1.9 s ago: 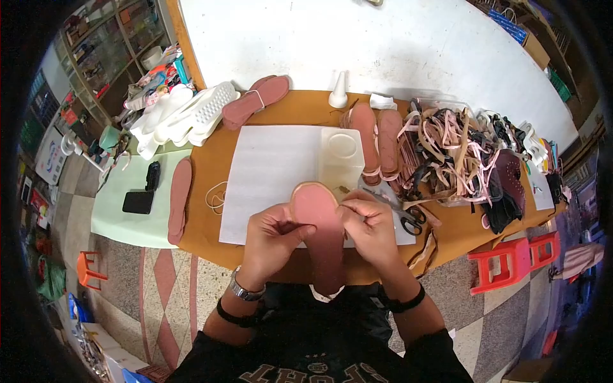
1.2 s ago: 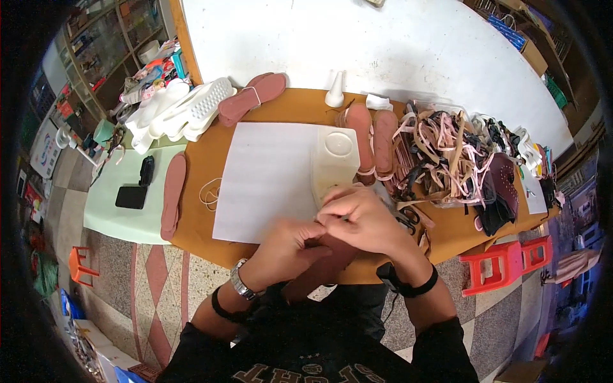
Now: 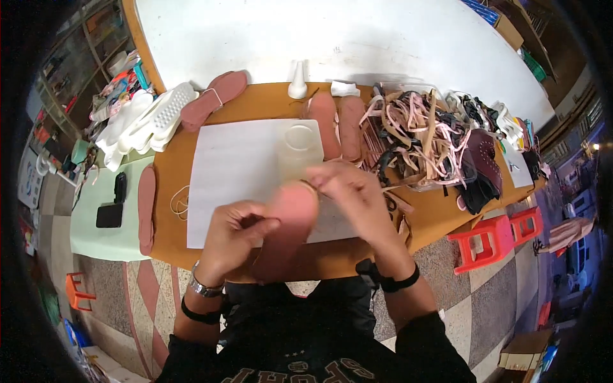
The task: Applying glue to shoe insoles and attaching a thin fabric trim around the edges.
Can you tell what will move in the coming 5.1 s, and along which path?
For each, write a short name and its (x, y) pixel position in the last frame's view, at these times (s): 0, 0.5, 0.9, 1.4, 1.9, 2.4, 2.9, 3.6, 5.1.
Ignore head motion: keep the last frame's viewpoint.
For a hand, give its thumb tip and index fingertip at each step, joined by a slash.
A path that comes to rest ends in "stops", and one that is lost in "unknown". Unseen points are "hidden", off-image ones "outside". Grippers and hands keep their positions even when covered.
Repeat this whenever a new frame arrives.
pink insole with tan trim: (285, 230) (273, 211) (255, 220) (325, 160) (343, 128) (329, 128) stops
left hand: (279, 230)/(280, 225) (249, 193)/(259, 184) (232, 200)/(260, 182) (219, 202)/(227, 195) (215, 210)/(222, 203) (213, 211)/(225, 206) (207, 211)/(211, 206) (156, 221)/(144, 221) (141, 212)/(135, 212)
right hand: (326, 182)/(313, 181) (299, 234)/(278, 243) (290, 245)/(281, 250) (341, 201)/(338, 204) (353, 139)/(356, 148) (339, 138)/(346, 141) (343, 220)/(346, 220) (338, 231)/(340, 230) (319, 232)/(321, 228)

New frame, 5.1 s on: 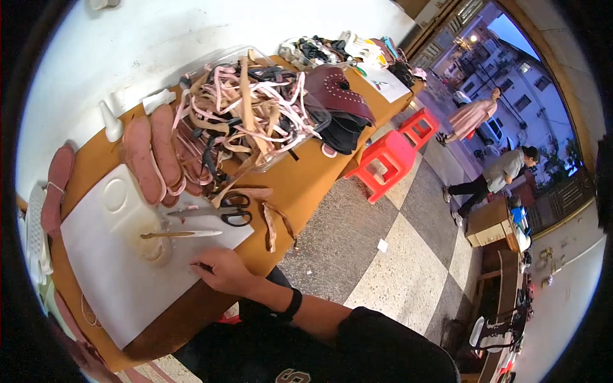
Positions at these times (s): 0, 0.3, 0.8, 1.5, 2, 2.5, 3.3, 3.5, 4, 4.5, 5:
plain pink insole: (79, 343) (86, 317) (107, 289) (140, 288) (184, 285) (220, 307) (234, 333) (238, 338) (229, 331) (204, 295) (197, 282)
left hand: (79, 341)/(77, 342) (119, 314)/(108, 308) (138, 303)/(124, 284) (166, 303)/(137, 287) (213, 317)/(189, 299) (235, 329)/(200, 303) (231, 355)/(233, 350) (234, 359)/(236, 356) (236, 361)/(217, 343) (194, 319)/(182, 299) (200, 298)/(201, 278)
right hand: (196, 268)/(196, 263) (188, 282)/(190, 278) (167, 320)/(172, 315) (166, 318)/(171, 311) (205, 324)/(205, 321) (237, 322)/(228, 312) (256, 306)/(254, 317) (262, 304)/(255, 312) (237, 308)/(229, 299) (217, 279)/(207, 254) (219, 266)/(207, 256)

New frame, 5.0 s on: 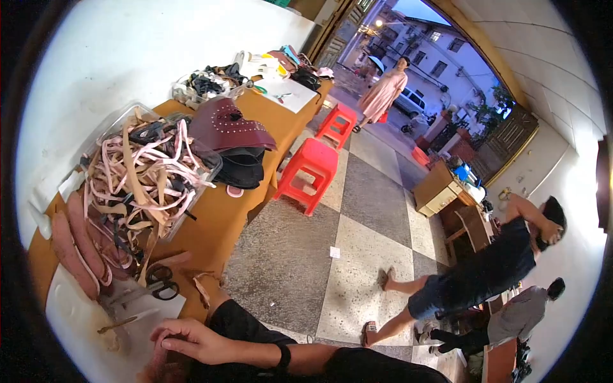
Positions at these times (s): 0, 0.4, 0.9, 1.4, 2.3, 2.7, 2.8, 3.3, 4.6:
plain pink insole: (158, 362) (130, 341) (128, 344) outside (151, 380) stops
left hand: (171, 373)/(164, 353) (153, 364)/(162, 363) (144, 368)/(142, 357) outside outside stops
right hand: (165, 345)/(153, 338) (151, 351)/(150, 351) (167, 369)/(168, 362) (180, 382)/(172, 376) (156, 309)/(147, 301) (153, 302)/(150, 298) (154, 301)/(149, 297) (146, 301)/(138, 298) (148, 303)/(144, 302)

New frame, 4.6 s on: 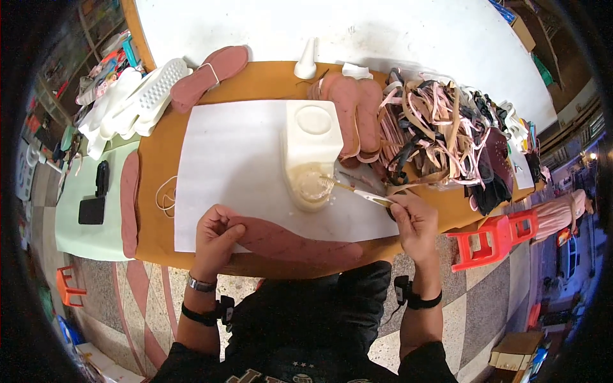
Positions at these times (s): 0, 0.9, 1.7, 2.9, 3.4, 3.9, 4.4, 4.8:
plain pink insole: (292, 246) (291, 245) (280, 242) (262, 220) (258, 217) hidden hidden hidden
glue brush: (358, 191) (357, 200) (344, 197) stops
left hand: (241, 227)/(236, 220) (242, 226)/(235, 220) (230, 223)/(223, 220) (218, 210)/(219, 197) (212, 196)/(218, 184) unknown
right hand: (391, 207)/(389, 202) (380, 221)/(379, 216) (367, 211)/(369, 204) (476, 382)/(467, 366) (440, 302)/(424, 300) (350, 285)/(376, 268) (354, 275)/(382, 262) (410, 283)/(432, 279)

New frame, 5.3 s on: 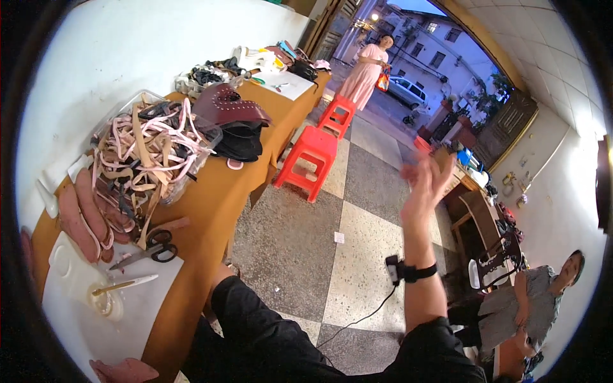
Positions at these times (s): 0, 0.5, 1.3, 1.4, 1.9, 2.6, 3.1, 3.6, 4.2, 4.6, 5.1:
plain pink insole: hidden (139, 368) (137, 365) (138, 365) (148, 378) (139, 367) hidden hidden hidden hidden hidden
right hand: (421, 167)/(448, 159) (237, 296)/(247, 278) (235, 292)/(245, 277) (244, 286)/(251, 279) (365, 277)/(371, 276) (320, 274)/(329, 265) (429, 255)/(446, 254) (292, 283)/(293, 277) (230, 297)/(232, 289) stops

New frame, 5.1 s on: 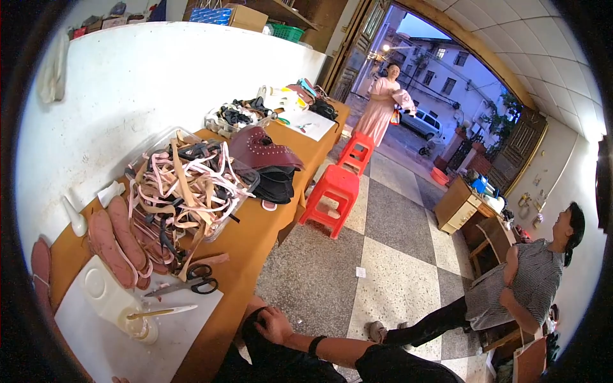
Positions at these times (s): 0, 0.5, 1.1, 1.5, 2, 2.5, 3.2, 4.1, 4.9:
right hand: (257, 324)/(261, 319) (257, 323)/(262, 318) (257, 323)/(262, 318) (257, 322)/(262, 318) (374, 302)/(388, 300) (421, 232)/(438, 222) (266, 329)/(273, 310) (376, 349)/(383, 348) (251, 322)/(264, 301)

